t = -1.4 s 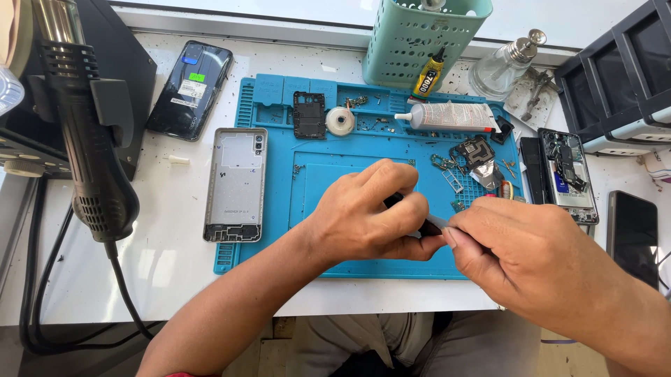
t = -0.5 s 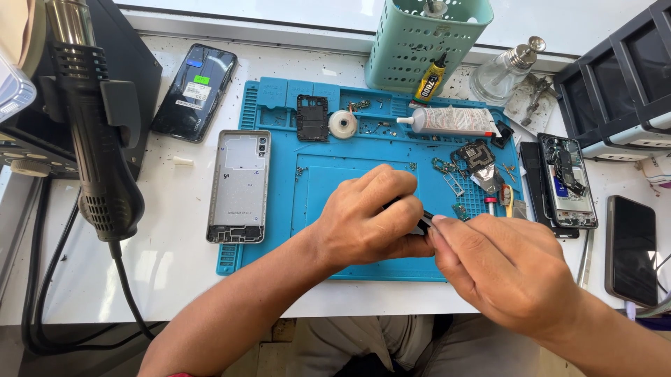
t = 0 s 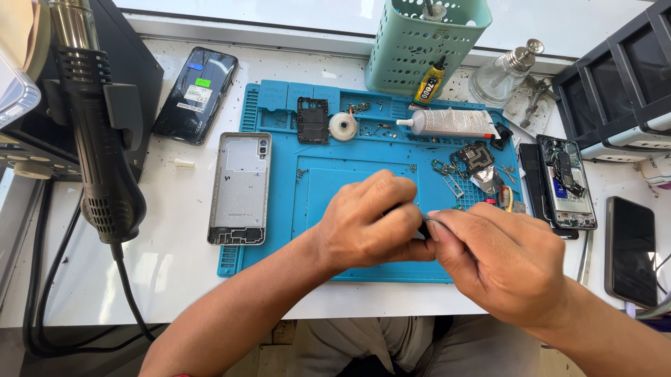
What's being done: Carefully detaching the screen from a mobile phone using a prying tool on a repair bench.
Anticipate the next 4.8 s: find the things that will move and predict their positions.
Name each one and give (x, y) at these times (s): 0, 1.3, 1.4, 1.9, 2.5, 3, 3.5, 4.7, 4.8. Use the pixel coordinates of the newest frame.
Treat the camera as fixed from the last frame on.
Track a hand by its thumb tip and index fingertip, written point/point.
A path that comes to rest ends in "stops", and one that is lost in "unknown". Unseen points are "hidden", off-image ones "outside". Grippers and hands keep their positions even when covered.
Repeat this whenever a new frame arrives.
black phone screen assembly with orange flex cable: (413, 221) (405, 218) (405, 219) (408, 222) (401, 222) (403, 224) (406, 229) (413, 238) (413, 238)
small gray and black pry blade: (428, 218) hidden hidden hidden hidden hidden hidden hidden (373, 271)
left hand: (435, 227)/(403, 221) (438, 236)/(406, 223) (438, 237)/(406, 222) (434, 231)/(407, 226) (436, 234)/(408, 228) (435, 238)/(409, 230) (437, 244)/(412, 232) (440, 255)/(414, 240) (441, 251)/(414, 237)
right hand: (442, 227)/(437, 219) (435, 236)/(438, 234) (437, 234)/(444, 241) (439, 237)/(451, 248) (438, 229)/(469, 256) (438, 240)/(470, 254) (440, 243)/(472, 256) (458, 250)/(485, 265) (455, 258)/(483, 269)

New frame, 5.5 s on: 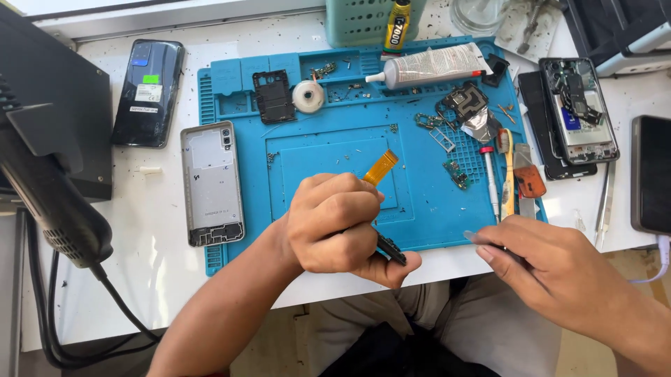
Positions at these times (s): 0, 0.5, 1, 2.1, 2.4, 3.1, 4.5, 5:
black phone screen assembly with orange flex cable: (380, 236) (382, 237) (380, 218) (376, 203) (379, 210) (383, 211) (376, 201) (373, 198)
small gray and black pry blade: (482, 242) (488, 240) (482, 232) (462, 219) stops
pry tool with orange-brown handle: (528, 177) (528, 177) (528, 177) (529, 179) (559, 173) (457, 244) (394, 240) (388, 220)
left hand: (412, 262)/(365, 237) (416, 260)/(369, 238) (416, 238)/(365, 214) (417, 214)/(357, 204) (420, 224)/(364, 211) (419, 219)/(366, 210) (409, 237)/(364, 204) (398, 201)/(360, 196)
right hand: (487, 256)/(474, 240) (493, 259)/(480, 235) (473, 249)/(472, 214) (529, 191)/(548, 177) (562, 187)/(574, 175) (457, 249)/(463, 226) (424, 240)/(412, 222) (424, 202)/(427, 224)

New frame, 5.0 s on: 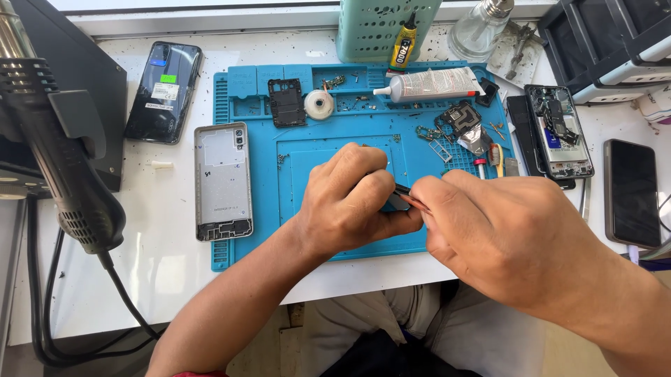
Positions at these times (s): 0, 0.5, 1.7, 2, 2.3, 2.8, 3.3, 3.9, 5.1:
black phone screen assembly with orange flex cable: (392, 191) (399, 205) (390, 211) (393, 210) (390, 212) (391, 214) (392, 216) (396, 218) (403, 217)
pry tool with orange-brown handle: (415, 203) (437, 210) (440, 233) (455, 220) (453, 232) (458, 237) (466, 244) (469, 248) (476, 250)
left hand: (415, 194)/(381, 188) (433, 218)/(386, 204) (432, 242)/(396, 217) (432, 222)/(398, 217) (427, 225)/(400, 218) (428, 225)/(400, 221) (432, 224)/(403, 223) (443, 233)/(405, 225) (449, 235)/(410, 223)
right hand: (440, 193)/(443, 212) (452, 215)/(437, 211) (430, 239)/(435, 238) (439, 226)/(436, 225) (445, 233)/(452, 238) (448, 237)/(478, 259) (454, 246)/(480, 263) (460, 250)/(478, 266) (469, 252)/(479, 258)

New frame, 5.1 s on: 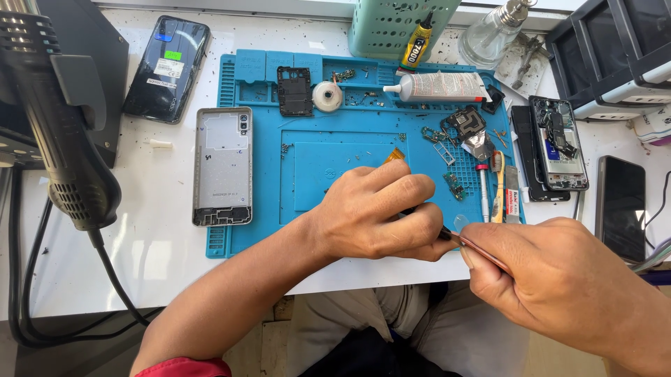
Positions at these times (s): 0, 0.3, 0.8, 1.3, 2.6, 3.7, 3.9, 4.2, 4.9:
black phone screen assembly with orange flex cable: (415, 214) (415, 213) (408, 197) (417, 186) (403, 180) stops
pry tool with orange-brown handle: (482, 252) (481, 250) (475, 223) (460, 184) hidden hidden hidden hidden hidden
left hand: (461, 234)/(423, 220) (458, 230)/(420, 217) (451, 229)/(409, 202) (445, 184)/(413, 172) (428, 172)/(400, 170) (418, 173)/(402, 172) (421, 174)/(402, 173) (422, 173)/(400, 172) (427, 177)/(401, 175)
right hand: (475, 253)/(484, 260) (475, 250)/(484, 257) (461, 232)/(494, 249) (452, 194)/(468, 201) (438, 193)/(456, 196) (445, 193)/(460, 204) stops

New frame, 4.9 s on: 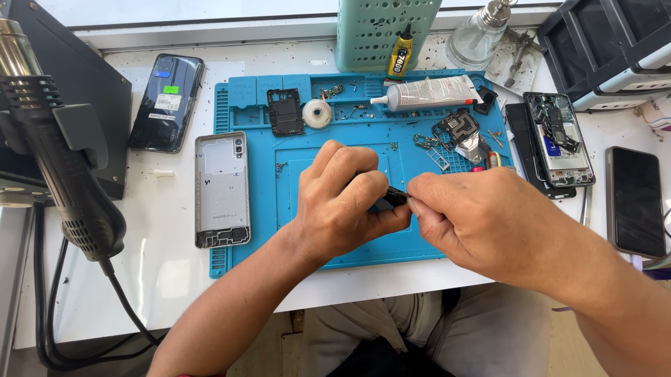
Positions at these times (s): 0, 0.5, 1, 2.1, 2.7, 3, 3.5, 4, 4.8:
right hand: (426, 203)/(441, 218) (429, 209)/(446, 221) (432, 210)/(443, 222) (418, 208)/(426, 215) (422, 205)/(433, 215) (429, 203)/(433, 219) (417, 201)/(428, 208) (418, 202)/(419, 205) (415, 204)/(428, 211)

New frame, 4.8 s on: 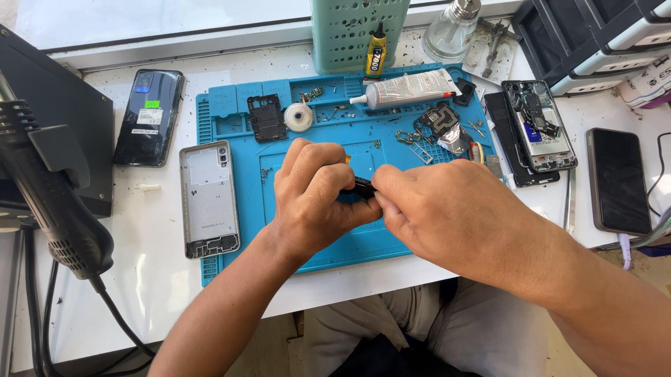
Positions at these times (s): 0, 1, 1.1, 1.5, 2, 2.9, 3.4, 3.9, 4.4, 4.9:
black phone screen assembly with orange flex cable: (358, 188) (357, 186) (356, 187) (353, 187) (351, 190) (363, 190) (363, 191) (367, 195) (366, 199) (371, 194)
pry tool with orange-brown handle: hidden hidden hidden (380, 179) (384, 179) (389, 187) (389, 190) (390, 192) (390, 204) (385, 203)
left hand: (379, 177)/(345, 184) (379, 181)/(343, 182) (376, 180)/(341, 182) (363, 174)/(341, 176) (370, 177)/(341, 177) (373, 178)/(348, 182) (371, 177)/(348, 183) (382, 187)/(355, 183) (390, 210)/(357, 188) (396, 205)/(362, 190)
right hand: (393, 199)/(406, 205) (390, 193)/(403, 202) (390, 192)/(401, 200) (387, 194)/(384, 182) (395, 183)/(406, 187) (396, 200)/(406, 201) (399, 201)/(418, 203) (397, 209)/(413, 209) (395, 219)/(406, 218) (389, 218)/(400, 218)

